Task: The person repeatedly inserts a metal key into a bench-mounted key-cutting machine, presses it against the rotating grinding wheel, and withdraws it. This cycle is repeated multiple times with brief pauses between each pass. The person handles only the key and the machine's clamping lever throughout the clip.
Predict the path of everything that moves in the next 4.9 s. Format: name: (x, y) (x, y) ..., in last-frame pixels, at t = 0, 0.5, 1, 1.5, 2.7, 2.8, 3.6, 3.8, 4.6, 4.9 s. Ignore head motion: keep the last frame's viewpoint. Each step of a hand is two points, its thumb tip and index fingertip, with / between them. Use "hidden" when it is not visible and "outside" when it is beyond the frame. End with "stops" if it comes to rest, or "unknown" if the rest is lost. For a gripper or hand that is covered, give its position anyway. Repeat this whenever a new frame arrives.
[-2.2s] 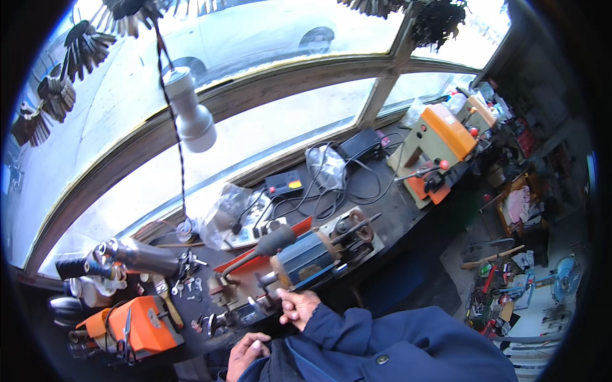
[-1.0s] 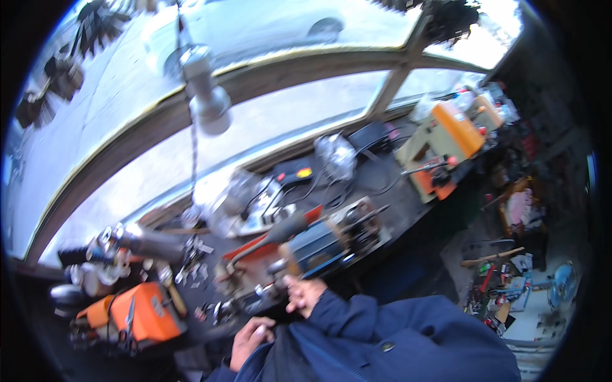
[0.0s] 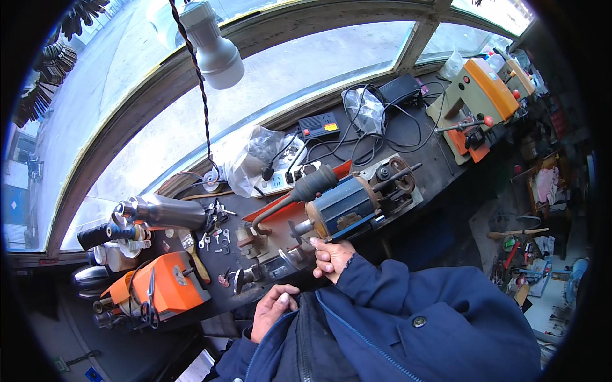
silver key blank: (313, 241) (313, 240) (313, 241) (314, 245) (258, 302) (254, 300) (239, 286) (236, 286) (225, 288) (225, 288)
metal clamp wing knob: (238, 281) (238, 281) (238, 281) (238, 281) (238, 281) (238, 281) (238, 281) (238, 281) (250, 279) (242, 282)
left hand: (285, 296)/(296, 291) (287, 297)/(297, 291) (285, 299)/(294, 294) (288, 300)/(296, 293) (256, 300)/(262, 296) (247, 298)/(253, 294) (244, 288)/(238, 281) (239, 288)/(234, 278) (246, 273)/(253, 268) (246, 272)/(255, 269)
right hand: (312, 239)/(316, 245) (315, 239)/(322, 246) (314, 238)/(323, 244) (324, 243)/(322, 250) (289, 302)/(290, 303) (292, 299)/(293, 301) (256, 292)/(268, 306) (251, 283)/(268, 306) (260, 291)/(277, 294) (257, 290)/(267, 281)

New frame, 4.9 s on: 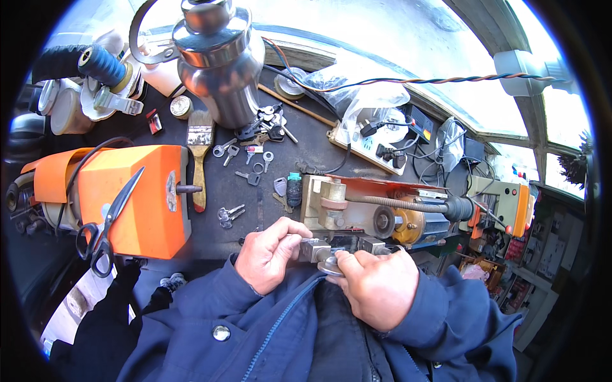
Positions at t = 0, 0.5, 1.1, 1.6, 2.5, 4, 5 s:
left hand: (296, 236)/(307, 235) (296, 235)/(307, 235) (307, 252)/(310, 235) (303, 254)/(307, 238) (303, 257)/(306, 239) (304, 252)/(310, 235) (244, 249)/(238, 238)
right hand: (338, 281)/(352, 273) (325, 275)/(334, 237) (348, 286)/(338, 259) (342, 263)/(333, 287) (330, 289)/(362, 267) (343, 292)/(378, 276) (335, 263)/(354, 274)

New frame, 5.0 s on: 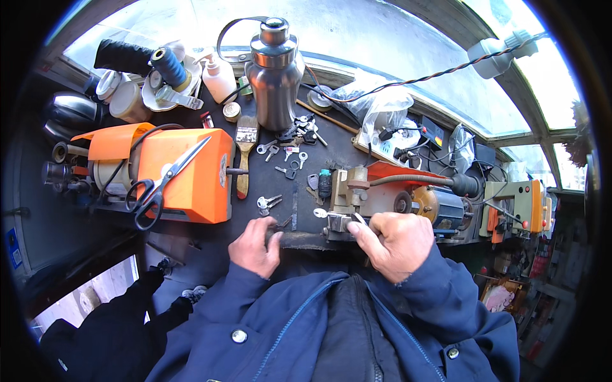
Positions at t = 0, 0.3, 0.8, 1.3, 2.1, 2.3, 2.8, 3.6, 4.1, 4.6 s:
silver key blank: (282, 223) (310, 243) (368, 283) (380, 270) (376, 222) stops
left hand: (278, 236)/(273, 224) (286, 230)/(282, 225) (360, 282)/(372, 281) (373, 272)/(375, 264) (372, 223)/(377, 216) (374, 223)/(380, 219) (378, 228)/(385, 220) stops
right hand: (360, 229)/(377, 244) (358, 285)/(364, 283) (377, 287)/(372, 279) (397, 273)/(397, 266) (417, 238)/(412, 226) (417, 238)/(410, 229) (411, 255)/(412, 228) (413, 258)/(411, 221) (406, 238)/(407, 249) (410, 245)/(428, 245)

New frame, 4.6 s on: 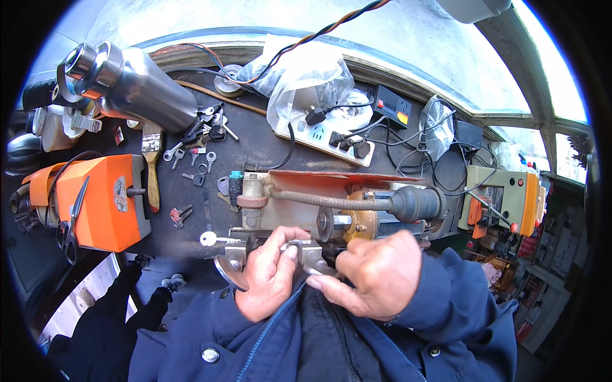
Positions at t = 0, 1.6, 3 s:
silver key blank: (296, 243) (310, 243) (310, 243)
metal clamp wing knob: (318, 271) (343, 282) (351, 273)
left hand: (295, 247)/(305, 236) (305, 243)/(319, 236) (306, 246)/(317, 238)
right hand: (318, 287)/(355, 279) (343, 267)/(323, 293) (344, 288)/(374, 290)

